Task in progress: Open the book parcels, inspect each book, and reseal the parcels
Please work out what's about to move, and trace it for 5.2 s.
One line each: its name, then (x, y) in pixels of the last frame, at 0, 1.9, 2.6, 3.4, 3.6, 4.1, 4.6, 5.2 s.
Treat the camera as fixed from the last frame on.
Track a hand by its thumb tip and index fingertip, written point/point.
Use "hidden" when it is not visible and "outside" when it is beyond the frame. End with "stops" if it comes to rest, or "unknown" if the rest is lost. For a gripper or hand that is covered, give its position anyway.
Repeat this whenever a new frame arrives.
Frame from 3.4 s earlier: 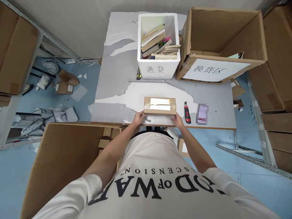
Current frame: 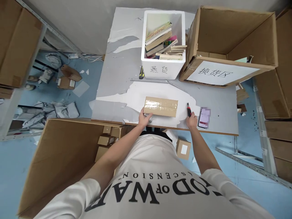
red and black utility knife: (189, 112) (185, 116) (182, 111) (179, 107) (182, 110) (183, 110) (185, 118) (182, 112)
left hand: (152, 114)/(146, 107) (154, 112)/(149, 110) (155, 111)/(149, 110) (151, 107)/(144, 101) (158, 107)/(155, 96) (161, 107)/(156, 95) (160, 109)/(156, 94) (151, 95)/(148, 89)
right hand: (189, 117)/(193, 113) (191, 118)/(183, 113) unknown

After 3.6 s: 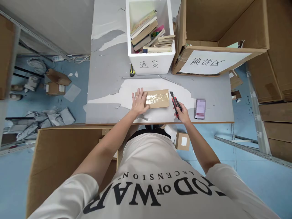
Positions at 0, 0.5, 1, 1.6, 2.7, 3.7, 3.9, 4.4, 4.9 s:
red and black utility knife: (176, 104) (176, 104) (179, 112) (176, 107) (172, 89) (177, 92) (171, 88) (177, 104) (176, 107)
left hand: (151, 104)/(147, 93) (154, 104)/(148, 92) (154, 106)/(148, 91) (143, 92)/(139, 86) (149, 115)/(145, 113) (139, 96)/(138, 96) (139, 104)/(138, 104) (152, 110)/(149, 91) (153, 111)/(149, 91)
right hand: (176, 106)/(176, 102) (177, 106)/(177, 99) (181, 114)/(178, 108) (177, 108)/(176, 107) (171, 91)/(171, 91) (178, 94)/(177, 95) (172, 88)/(172, 89) (178, 105)/(177, 102) (178, 109)/(177, 103)

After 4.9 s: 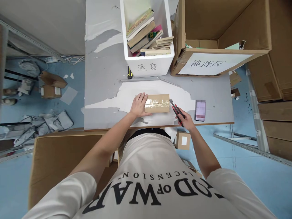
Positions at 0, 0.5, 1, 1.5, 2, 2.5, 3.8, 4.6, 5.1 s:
red and black utility knife: (177, 111) (178, 112) (178, 119) (187, 112) (177, 110) (179, 118) stops
left hand: (153, 115)/(148, 95) (152, 114)/(148, 95) (152, 114)/(148, 95) (152, 109)/(148, 94) (154, 121)/(152, 110) (155, 123)/(152, 108) (140, 115)/(139, 97) (139, 113)/(140, 97) (139, 112)/(140, 97)
right hand: (178, 114)/(178, 107) (180, 115)/(179, 108) (180, 123)/(178, 115) (187, 117)/(190, 110) (177, 115)/(179, 109) (155, 104)/(152, 96) (153, 112)/(152, 104) (159, 116)/(157, 108) (166, 113)/(163, 111)

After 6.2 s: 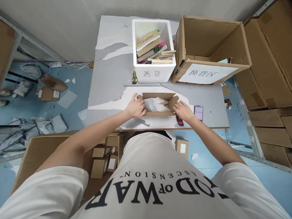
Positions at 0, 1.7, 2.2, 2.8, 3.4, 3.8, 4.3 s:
small cardboard parcel box: (158, 105) (160, 104) (158, 101) (163, 110) stops
white foam wrapping sheet: (156, 105) hidden (175, 99) (175, 127) (178, 134) (147, 104) (168, 135)
small blue and yellow children's book: hidden hidden (166, 105) (163, 121) (163, 124) (185, 97) (169, 103)
left hand: (147, 112)/(146, 107) (155, 112)/(143, 98) (147, 103)/(141, 93) (165, 108)/(161, 108) (165, 111)/(159, 114) (139, 103)/(138, 91) (160, 113)/(161, 116)

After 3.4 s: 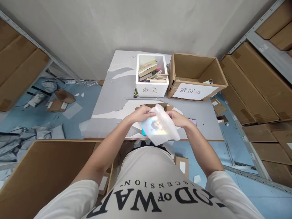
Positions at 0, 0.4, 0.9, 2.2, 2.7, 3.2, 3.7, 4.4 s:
white foam wrapping sheet: (161, 126) (142, 110) (157, 135) (119, 124) stops
small blue and yellow children's book: (154, 126) (172, 105) (161, 111) (162, 108) (161, 114) (160, 109) (158, 113) (158, 109)
left hand: (156, 115)/(151, 119) (136, 110)/(136, 100) (152, 118)/(154, 121) (135, 119)/(132, 115) (149, 120)/(149, 119) (154, 121)/(155, 120) (153, 123)/(153, 125) (152, 120)/(152, 121)
right hand: (163, 125)/(159, 121) (175, 112)/(177, 110) (162, 119)/(165, 116) (168, 99)/(167, 100) (170, 106)/(166, 104) (163, 100)/(162, 98) (164, 98)/(163, 99) (161, 99)/(162, 99)

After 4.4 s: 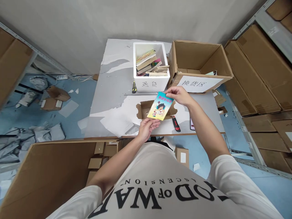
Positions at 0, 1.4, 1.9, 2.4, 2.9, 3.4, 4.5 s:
small cardboard parcel box: (155, 110) (155, 110) (156, 111) (153, 107) (155, 109) (154, 111) (152, 116)
small blue and yellow children's book: (161, 106) (156, 64) stops
left hand: (155, 119)/(155, 120) (130, 120)/(128, 120) (141, 129)/(130, 120) (147, 124)/(143, 120) (146, 126)/(143, 119) unknown
right hand: (164, 96)/(164, 96) (157, 64)/(158, 61) (172, 119)/(171, 115) (162, 119)/(164, 117) (168, 119)/(168, 120) (165, 128)/(166, 120) (168, 118)/(168, 121)

